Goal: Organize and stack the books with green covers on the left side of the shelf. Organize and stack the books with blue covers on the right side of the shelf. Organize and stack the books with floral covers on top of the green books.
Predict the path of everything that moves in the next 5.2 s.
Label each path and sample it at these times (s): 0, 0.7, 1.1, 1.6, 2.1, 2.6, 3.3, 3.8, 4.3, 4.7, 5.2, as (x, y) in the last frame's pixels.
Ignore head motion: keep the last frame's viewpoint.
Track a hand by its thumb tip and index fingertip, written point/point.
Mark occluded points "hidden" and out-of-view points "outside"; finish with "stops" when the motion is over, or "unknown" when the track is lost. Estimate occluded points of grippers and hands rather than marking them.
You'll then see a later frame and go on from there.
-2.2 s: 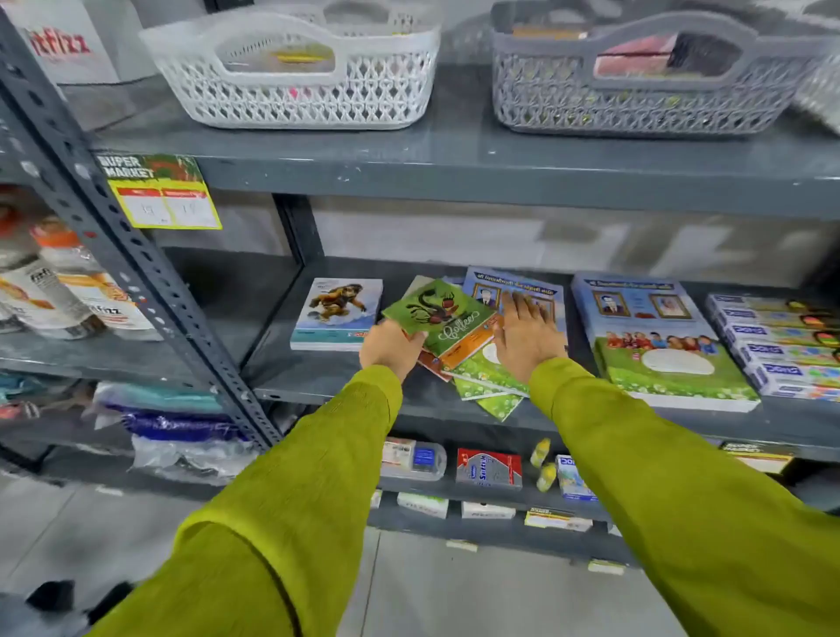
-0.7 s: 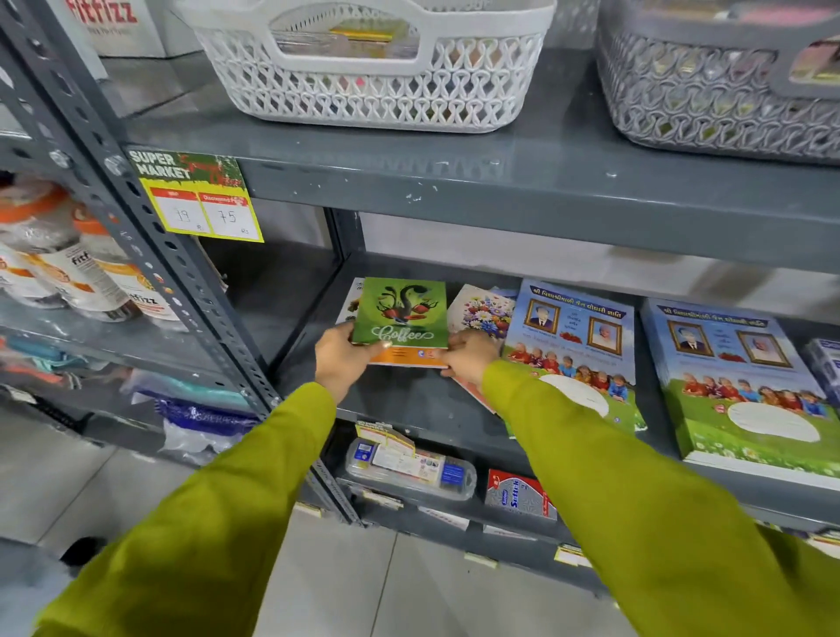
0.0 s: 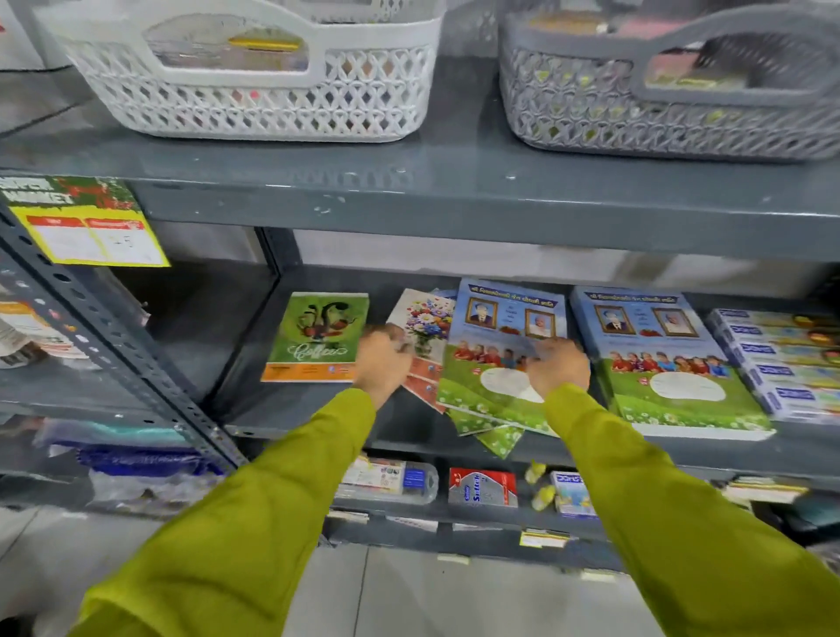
large blue and green notebook: (503, 352) (518, 352) (508, 351) (628, 354) (672, 358) stops
large blue and green notebook: (470, 423) (470, 423) (470, 423) (470, 423) (470, 423) (470, 423) (470, 423) (470, 423) (470, 423) (470, 423) (493, 357)
floral cover notebook: (423, 328) (423, 328) (423, 328) (423, 328) (423, 328) (437, 331) (450, 349) (470, 349) (361, 334) (324, 335) (324, 335)
left hand: (413, 345)/(408, 348) (453, 367)/(458, 361) (434, 389)/(441, 378) (558, 382)/(554, 372) (618, 369)/(603, 369) (461, 330)/(448, 324) (406, 364)/(407, 357) (421, 392)/(414, 367) (316, 367)/(315, 352) (289, 344)/(279, 333) (451, 372)/(457, 372)
right hand: (532, 355)/(535, 360) (567, 382)/(576, 378) (567, 394)/(577, 382) (697, 386)/(702, 375) (739, 376)/(743, 371) (577, 355)/(565, 344) (489, 388)/(488, 374) (517, 403)/(521, 386) (404, 371)/(406, 357) (383, 354)/(388, 344) (548, 382)/(566, 374)

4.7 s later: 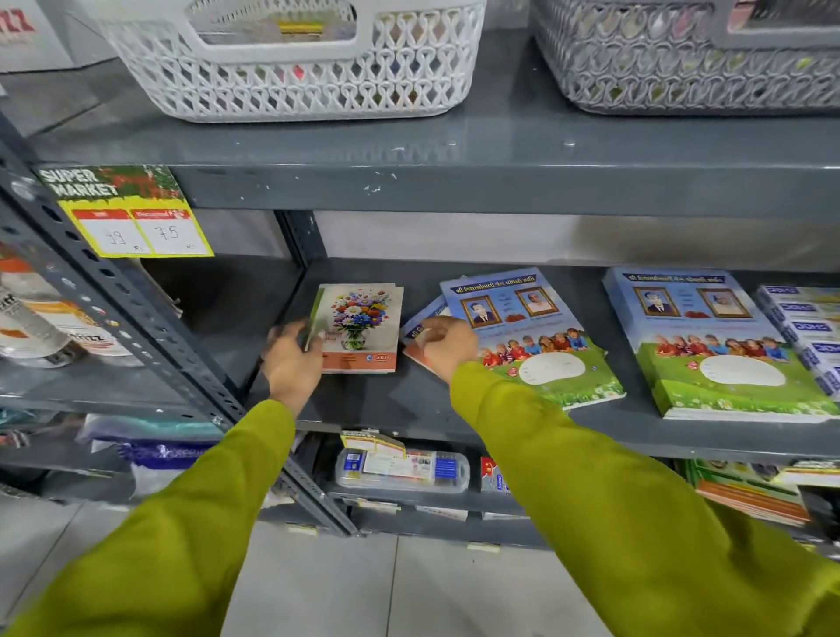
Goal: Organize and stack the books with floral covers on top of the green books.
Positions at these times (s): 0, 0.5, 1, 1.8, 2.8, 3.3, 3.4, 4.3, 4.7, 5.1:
large blue and green notebook: (529, 339) (529, 343) (540, 350) (606, 335) (719, 340) stops
floral cover notebook: (417, 349) (417, 349) (417, 349) (417, 349) (417, 349) (468, 350) (471, 354) (449, 329) (364, 325) (342, 330)
left hand: (320, 337)/(308, 326) (485, 360)/(490, 360) (469, 370)/(470, 356) (516, 361)/(515, 342) (538, 331)/(533, 334) (451, 345)/(436, 344) (450, 345)/(430, 345) (397, 354)/(405, 335) (308, 351)/(320, 336) (338, 350)/(342, 327)
right hand: (415, 344)/(418, 334) (585, 367)/(603, 359) (601, 395)/(602, 372) (672, 392)/(676, 364) (748, 345)/(746, 329) (526, 379)/(515, 379) (526, 378)/(513, 377) (501, 359)/(498, 346) (404, 337)/(406, 334) (473, 328)/(463, 328)

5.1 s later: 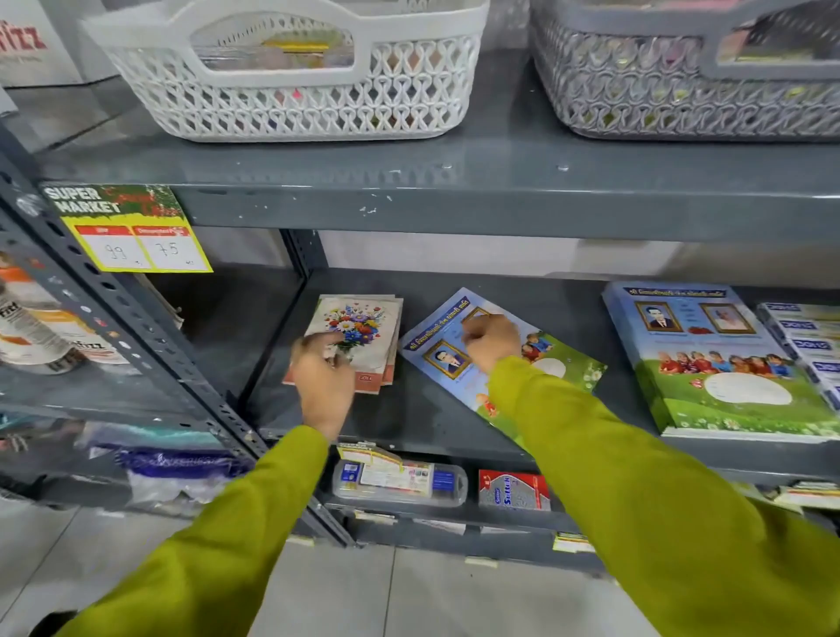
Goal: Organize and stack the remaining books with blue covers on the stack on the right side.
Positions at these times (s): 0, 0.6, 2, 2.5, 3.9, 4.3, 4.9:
large blue and green notebook: (501, 365) (499, 370) (711, 350) (723, 359) (742, 361) (728, 362) (753, 362)
stack of large blue and green notebooks: (715, 366) (715, 366) (715, 366) (715, 366) (740, 368) (725, 369) (750, 369)
left hand: (336, 362)/(341, 338) (467, 387)/(469, 387) (650, 360)/(646, 346) (667, 363)/(647, 355) (654, 311)/(688, 332) (648, 274)/(693, 299) (629, 262)/(598, 265)
right hand: (472, 341)/(462, 341) (570, 367)/(588, 359) (818, 386)/(810, 385) (830, 383)/(830, 384) (819, 315)/(766, 339) (787, 286)/(740, 300) outside

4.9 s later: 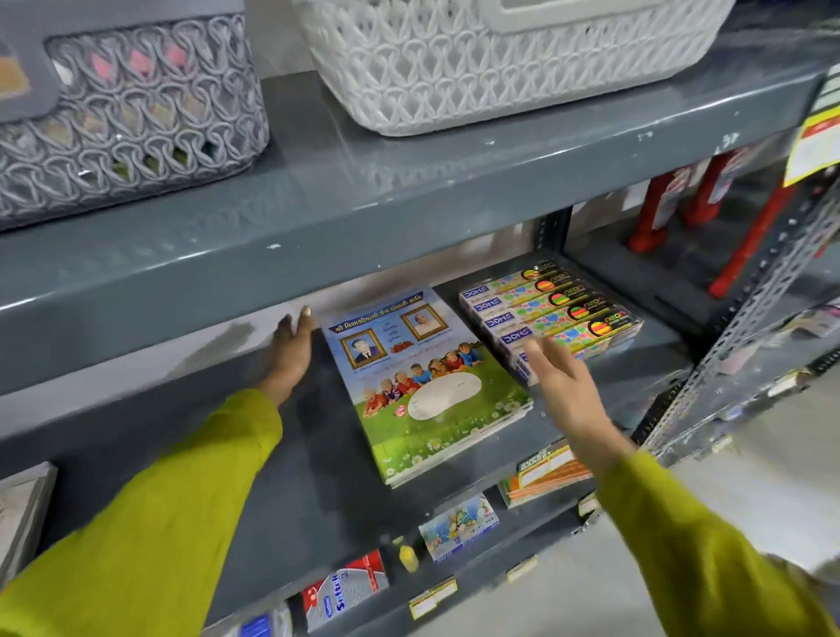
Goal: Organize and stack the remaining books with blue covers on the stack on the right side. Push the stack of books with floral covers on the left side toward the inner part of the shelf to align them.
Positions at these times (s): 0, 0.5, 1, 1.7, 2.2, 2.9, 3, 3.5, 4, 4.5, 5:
large blue and green notebook: (423, 381) (421, 378) (417, 377) (411, 380) (413, 381) (415, 380) (415, 381) (413, 384) (424, 383) (426, 345) (426, 345)
stack of large blue and green notebooks: (423, 389) (419, 385) (415, 384) (409, 387) (410, 388) (413, 387) (412, 388) (411, 391) (424, 391) (426, 351) (426, 351)
left hand: (308, 310)/(297, 319) (379, 297)/(353, 330) (378, 293)/(345, 323) (422, 275)/(396, 310) (419, 268)/(394, 300) (363, 285)/(331, 293) (362, 285)/(332, 294) (356, 286)/(334, 305) (332, 294)/(327, 302) (155, 548)/(148, 530) outside
right hand: (527, 340)/(522, 341) (407, 439)/(407, 409) (418, 406)/(426, 393) (475, 379)/(484, 385) (487, 369)/(490, 358) (419, 444)/(433, 440) (419, 446)/(429, 436) (418, 447)/(420, 439) (505, 404)/(509, 404) (372, 479)/(418, 448) outside

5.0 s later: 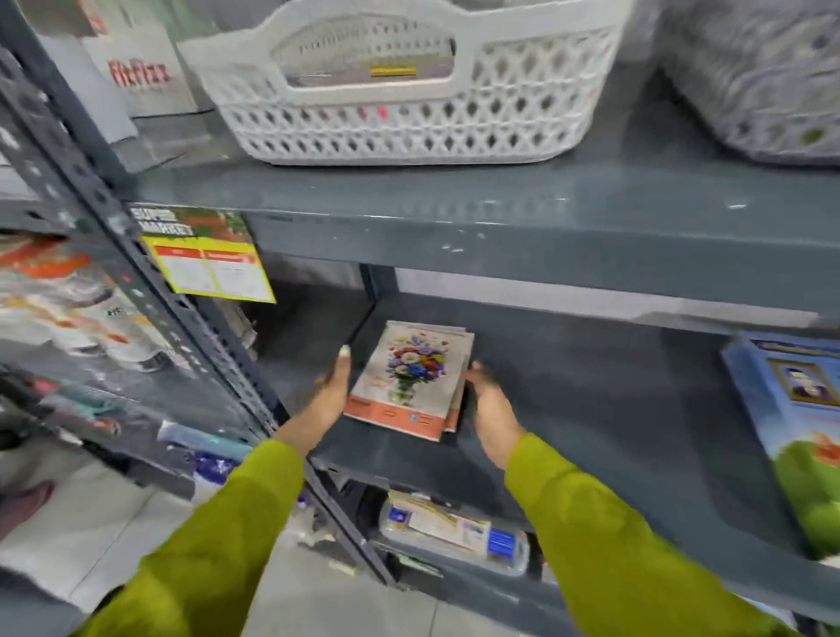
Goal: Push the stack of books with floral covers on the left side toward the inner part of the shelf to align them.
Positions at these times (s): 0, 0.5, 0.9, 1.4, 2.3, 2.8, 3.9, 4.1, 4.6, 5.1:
floral cover notebook: (409, 377) (411, 371) (410, 370) (409, 368) (409, 366) stops
stack of small notebooks: (415, 384) (413, 377) (410, 375) (409, 374) stops
left hand: (345, 341)/(338, 365) (372, 310)/(403, 347) (379, 302)/(415, 350) (390, 293)/(422, 346) (392, 395)/(404, 377) (398, 383)/(411, 363) (337, 357)/(340, 367) (341, 354)/(372, 376) (351, 357)/(378, 375) (362, 304)/(387, 336)
right hand: (455, 365)/(449, 363) (438, 333)/(428, 341) (456, 336)/(427, 340) (445, 352)/(427, 357) (428, 316)/(432, 336) (424, 312)/(435, 335) (489, 369)/(494, 360) (445, 386)/(434, 391) (445, 383)/(422, 388) (469, 330)/(440, 330)

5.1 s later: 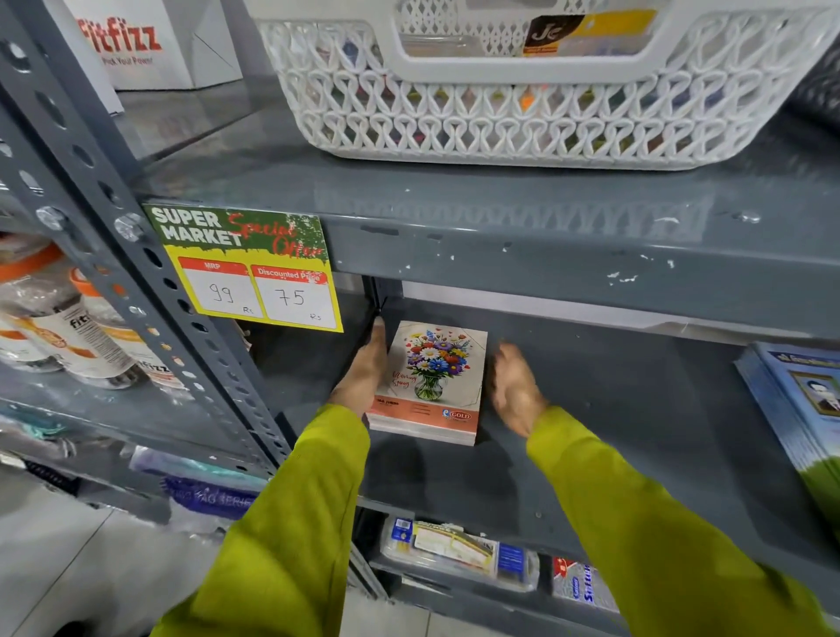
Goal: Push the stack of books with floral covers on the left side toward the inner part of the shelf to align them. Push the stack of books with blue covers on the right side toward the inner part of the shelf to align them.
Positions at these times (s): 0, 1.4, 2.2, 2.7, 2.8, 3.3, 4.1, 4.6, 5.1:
large blue and green notebook: (803, 414) (803, 414) (803, 414) (803, 414) (803, 414) outside outside outside outside
floral cover notebook: (430, 377) (443, 378) (537, 400) (548, 401) stops
stack of small notebooks: (430, 385) (443, 386) (536, 409) (547, 409) stops
stack of large blue and green notebooks: (797, 420) (797, 420) (797, 420) (797, 420) (797, 420) outside outside outside outside
left hand: (379, 314)/(401, 348) (386, 345)/(421, 368) (478, 367)/(514, 392) (559, 338)/(514, 321) (654, 339)/(605, 308) outside/(828, 443) outside/(827, 443) (740, 416)/(721, 422) (683, 418)/(672, 421)
right hand: (497, 343)/(466, 343) (490, 382)/(464, 380) (600, 404)/(562, 397) (785, 391)/(771, 378) outside outside outside outside outside/(796, 434)

